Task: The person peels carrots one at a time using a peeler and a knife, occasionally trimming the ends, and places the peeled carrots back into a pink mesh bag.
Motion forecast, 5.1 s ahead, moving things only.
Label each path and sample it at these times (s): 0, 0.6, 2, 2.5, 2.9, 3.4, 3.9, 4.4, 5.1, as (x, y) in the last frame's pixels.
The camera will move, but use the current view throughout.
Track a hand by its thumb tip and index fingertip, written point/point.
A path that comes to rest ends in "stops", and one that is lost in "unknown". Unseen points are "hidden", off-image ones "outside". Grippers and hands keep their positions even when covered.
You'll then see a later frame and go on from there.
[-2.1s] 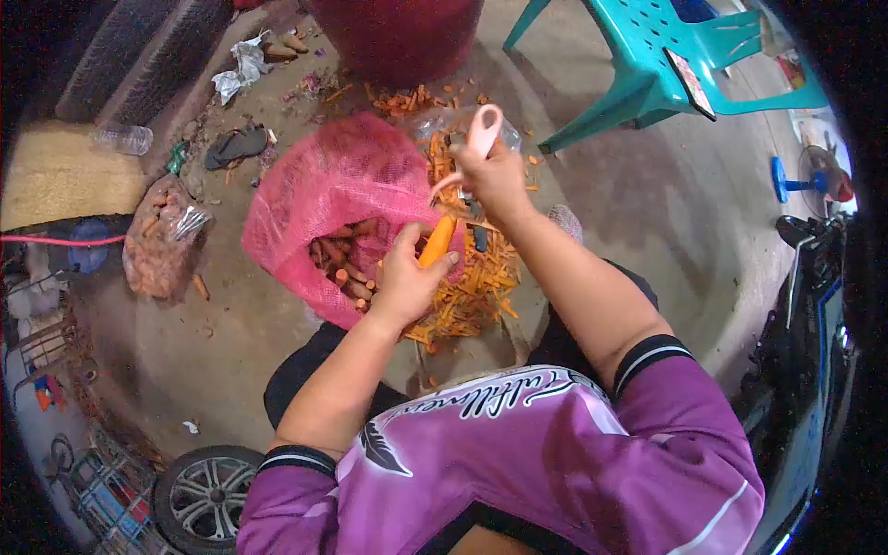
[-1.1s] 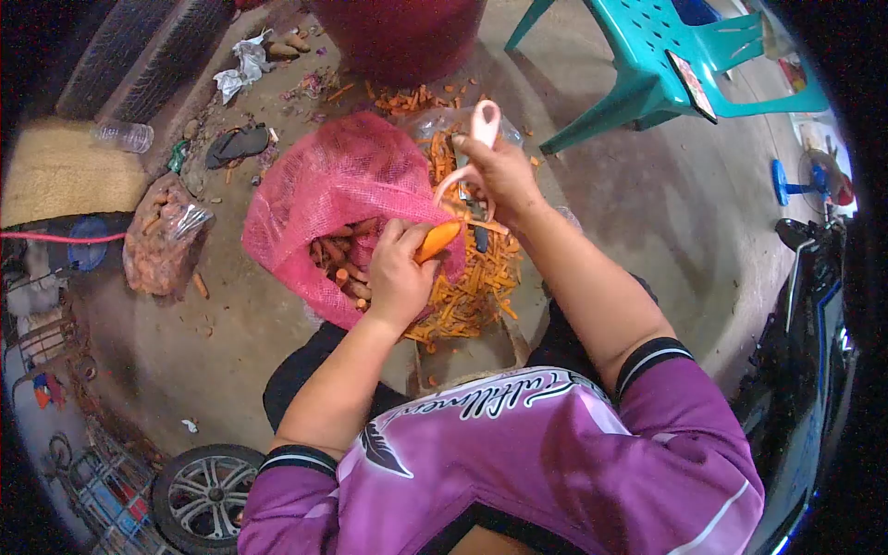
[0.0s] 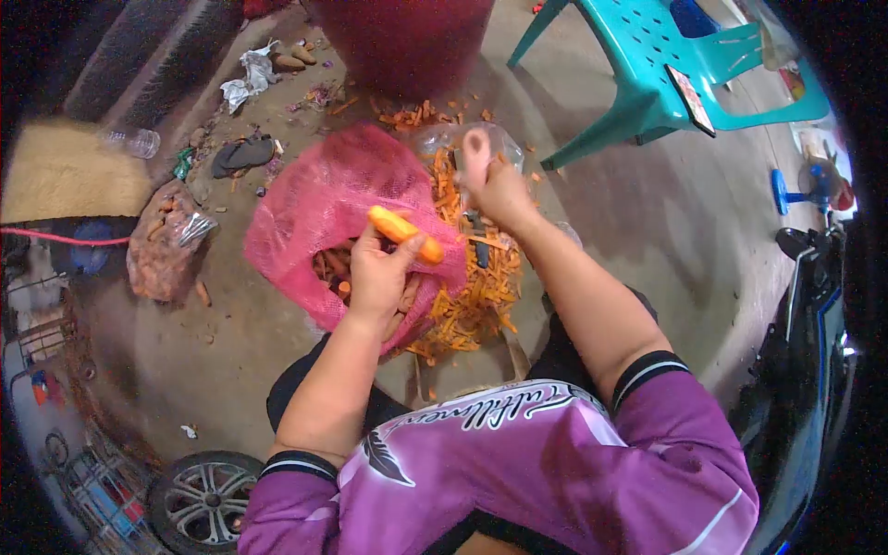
pink Y-shaped peeler: (475, 169) (439, 215) stops
large black-handled knife: (480, 247) (463, 194) (376, 206) (374, 238) (370, 279) (395, 198) (385, 225) (380, 253) (398, 205)
carrot: (404, 234) (358, 227) (406, 274) (419, 286) (418, 314) (416, 263) (417, 273) (415, 287) (417, 274)
left hand: (423, 235)/(411, 218) (330, 232)/(339, 230) (422, 287)/(410, 272) (432, 304)/(429, 281) (438, 319)/(442, 312) (415, 277)/(416, 251) (416, 286)/(411, 266) (428, 309)/(416, 272) (421, 285)/(423, 264)
right hand: (458, 180)/(478, 182) (464, 210)/(478, 217) (420, 298)/(435, 240) (425, 305)/(443, 255) (422, 313)/(442, 275) (435, 288)/(452, 232) (435, 297)/(455, 240) (434, 300)/(447, 257) (433, 270)/(449, 237)

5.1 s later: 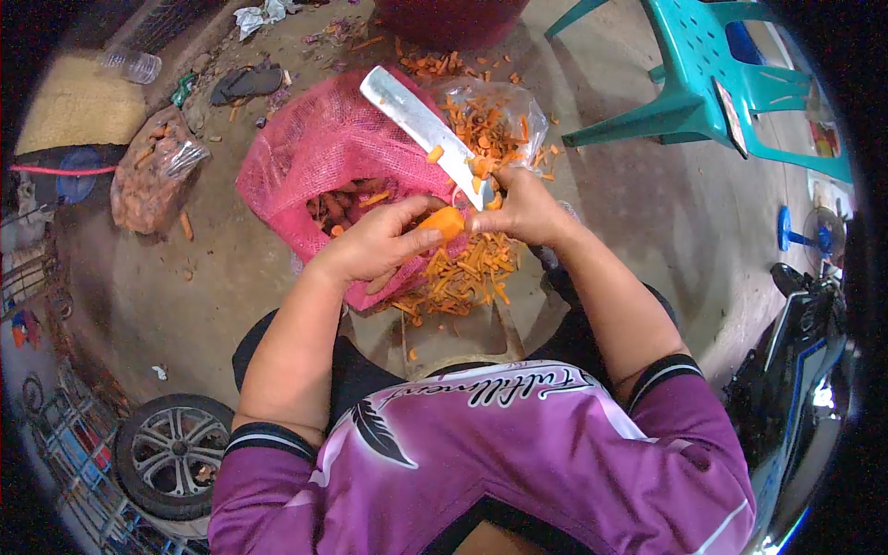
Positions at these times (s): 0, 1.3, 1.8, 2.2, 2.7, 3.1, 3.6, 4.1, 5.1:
pink Y-shaped peeler: (456, 167) (456, 167) (456, 167) (456, 167) (456, 167) (456, 167) (456, 167) (456, 167) (495, 134)
large black-handled knife: (436, 144) (422, 154) (456, 125) (445, 138) (518, 136) (521, 141) (501, 150) (462, 120) (480, 86)
carrot: (437, 228) (441, 221) (421, 230) (433, 238) (431, 198) hidden hidden hidden hidden
left hand: (442, 242)/(443, 218) (457, 244)/(452, 212) (442, 226)/(450, 206) (449, 238)/(464, 212) (457, 191)/(451, 173) unknown
right hand: (459, 226)/(476, 192) (447, 227)/(477, 200) (458, 195)/(474, 188) (455, 224)/(483, 192) (506, 168)/(511, 202) (520, 160)/(518, 194) (500, 173)/(518, 173) (461, 173)/(478, 169) (495, 149)/(492, 152)

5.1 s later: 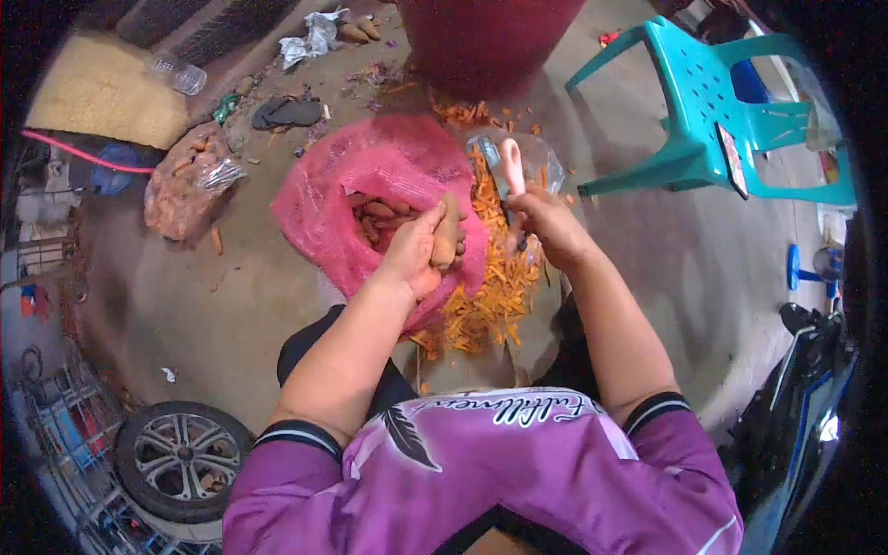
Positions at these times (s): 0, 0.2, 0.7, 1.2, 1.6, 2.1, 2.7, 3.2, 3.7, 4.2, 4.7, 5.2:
pink Y-shaped peeler: (515, 187) (511, 180) (504, 190) (534, 171) (548, 168) (504, 203) (504, 200) (508, 198) (535, 179) (553, 173) (551, 174) (504, 209)
carrot: (445, 232) (456, 226) (474, 232) (474, 228) (494, 243) (476, 226) (479, 225) (473, 230) (481, 236) (489, 247) (497, 251) (476, 234)
left hand: (440, 203)/(462, 214) (454, 195)/(469, 206) (465, 195)/(487, 204) (463, 201)/(485, 213) (483, 215)/(505, 229) (464, 202)/(490, 217) (468, 197)/(493, 210) (463, 207)/(484, 220) (472, 207)/(493, 220) (483, 216)/(505, 229) (486, 223)/(507, 234) (467, 208)/(491, 215)
right hand: (515, 200)/(512, 202) (498, 182)/(499, 191) (484, 187)/(485, 203) (518, 159)/(519, 176) (534, 155)/(533, 166) (489, 198)/(484, 213) (489, 197)/(487, 212) (491, 196)/(490, 212) (519, 169)/(519, 183) (541, 156)/(539, 171) (537, 160)/(537, 171) (490, 208)/(489, 223)

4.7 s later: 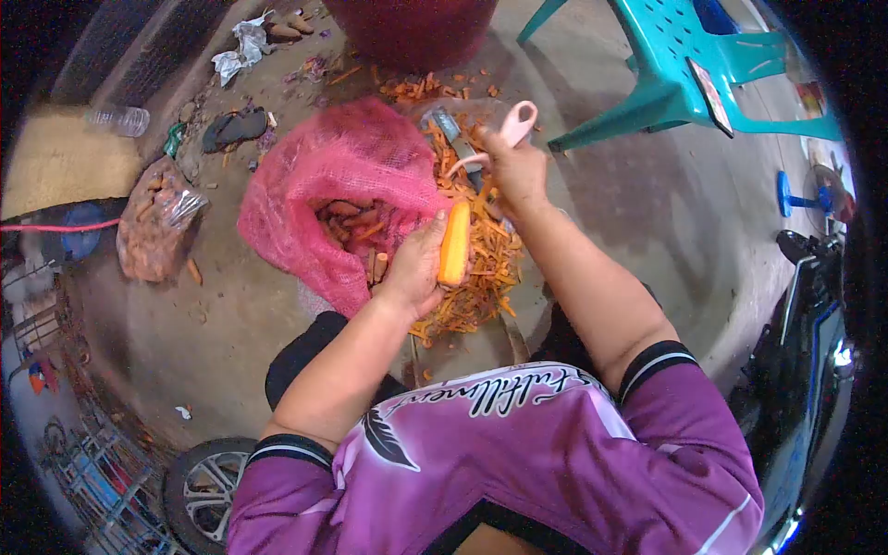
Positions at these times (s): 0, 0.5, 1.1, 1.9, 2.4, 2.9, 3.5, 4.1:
pink Y-shaped peeler: (504, 143) (451, 197) (449, 187) (450, 185) (453, 190) (484, 159) (483, 160) (471, 164)
carrot: (455, 243) (429, 228) (426, 226) (430, 234) (429, 229) (438, 249) (447, 255) (444, 242)
left hand: (436, 214)/(464, 220) (413, 202)/(442, 204) (411, 201)/(437, 204) (413, 208)/(439, 214) (423, 206)/(443, 207) (425, 209)/(447, 214) (461, 231)/(466, 227) (460, 240)/(456, 227)
right hand: (484, 131)/(487, 142) (437, 198)/(441, 213) (432, 187)/(441, 202) (436, 189)/(441, 204) (437, 189)/(437, 208) (461, 142)/(466, 155) (462, 146)/(469, 159) (444, 162)/(457, 174)

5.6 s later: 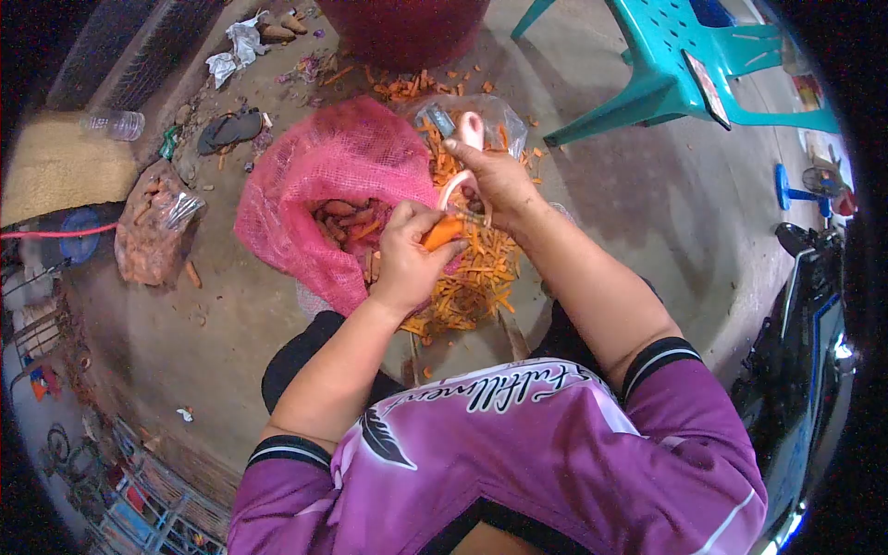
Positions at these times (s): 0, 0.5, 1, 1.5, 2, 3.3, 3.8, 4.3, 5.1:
pink Y-shaped peeler: (469, 164) (470, 162) (471, 150) (478, 179) (447, 213) stops
large black-handled knife: (440, 122) (440, 122) (440, 122) (440, 122) (415, 143) (297, 220) (327, 263) (436, 152) (467, 164)
carrot: (441, 234) (446, 233) (423, 205) (417, 226) (366, 232) (430, 268) (428, 291) (410, 235) hidden
left hand: (460, 245)/(449, 218) (465, 245)/(455, 221) (417, 208)/(404, 199) (419, 235)/(418, 217) (380, 243)/(376, 220) (444, 287)/(438, 257) (436, 319)/(443, 295) (436, 243)/(432, 223) (358, 236)/(355, 238)
right hand: (454, 141)/(464, 162) (452, 143)/(462, 164) (446, 148)/(452, 163) (468, 186)/(488, 192) (470, 195)/(476, 172) (434, 295)/(449, 229) (436, 308)/(443, 254) (472, 179)/(493, 200) (489, 186)/(505, 188)

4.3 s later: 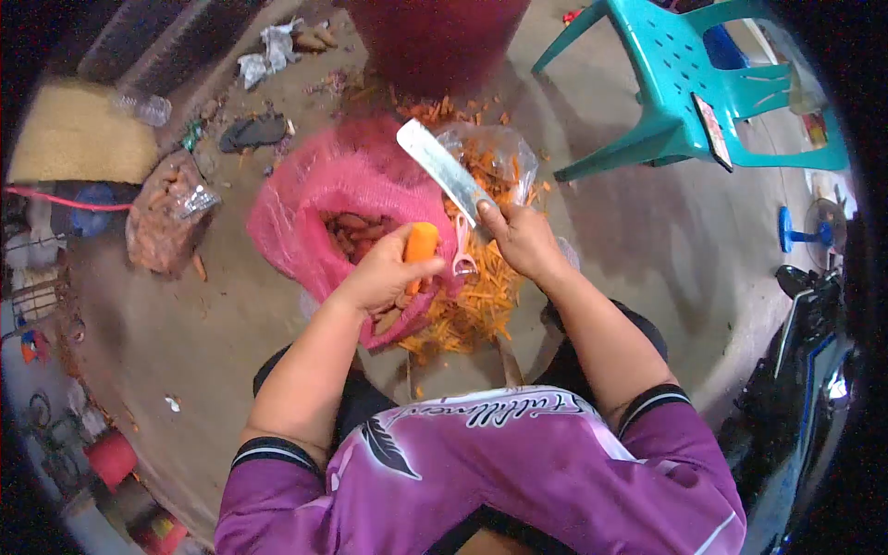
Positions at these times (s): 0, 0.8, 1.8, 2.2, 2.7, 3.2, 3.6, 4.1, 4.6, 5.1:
pink Y-shaped peeler: (462, 247) (462, 247) (464, 244) (462, 241) (495, 220) (479, 204) (450, 212) (451, 219) (463, 206) (484, 188)
large black-handled knife: (451, 178) (478, 192) (454, 163) stops
carrot: hidden hidden hidden (367, 253) (398, 267) (419, 248) (427, 256) (425, 249) (427, 246) (431, 256)
left hand: (443, 262)/(440, 244) (368, 250)/(364, 252) (349, 247)/(349, 250) (365, 248)/(376, 238) (388, 240)/(410, 247) (410, 216)/(433, 224) (422, 216)/(443, 219) (417, 213)/(441, 218) (418, 218)/(440, 222) (423, 216)/(452, 226)
right hand: (481, 206)/(499, 227) (496, 215)/(512, 218) (459, 229)/(478, 222) (455, 224)/(462, 224) (494, 173)/(473, 184) (490, 163)/(471, 184) (433, 176)/(439, 193) (429, 203)/(435, 210) (446, 187)/(453, 192) (469, 167)/(475, 174)

